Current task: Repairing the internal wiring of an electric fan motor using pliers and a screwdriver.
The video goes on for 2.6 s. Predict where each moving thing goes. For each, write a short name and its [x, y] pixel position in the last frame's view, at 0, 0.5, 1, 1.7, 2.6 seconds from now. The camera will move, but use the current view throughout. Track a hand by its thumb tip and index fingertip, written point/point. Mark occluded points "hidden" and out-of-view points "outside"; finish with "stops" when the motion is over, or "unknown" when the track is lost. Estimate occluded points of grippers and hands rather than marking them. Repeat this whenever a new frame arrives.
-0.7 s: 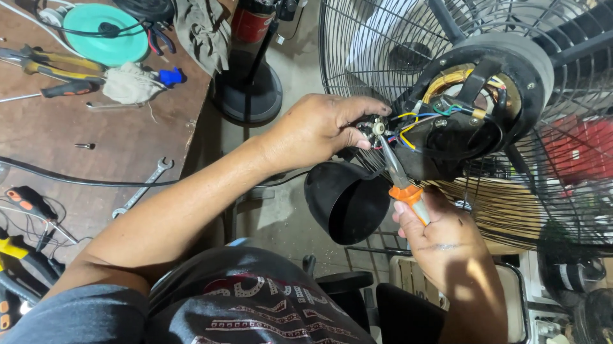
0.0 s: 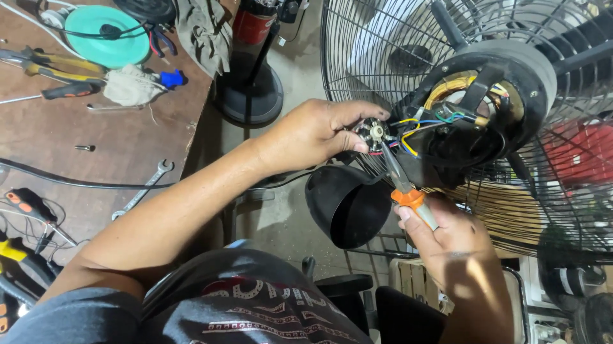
orange-handled needle-nose pliers: [405, 190] [409, 189] [411, 191] [348, 244] [81, 176]
small rotary fan switch with wires: [374, 133] [375, 133] [377, 135] [365, 125] hidden
left hand: [367, 150]/[384, 116] [366, 148]/[385, 112] [367, 148]/[385, 116] [338, 154]/[349, 97] [81, 188]/[78, 188]
right hand: [403, 217]/[397, 198] [413, 214]/[415, 201] [415, 213]/[419, 209] [355, 261]/[349, 244] [191, 257]/[187, 245]

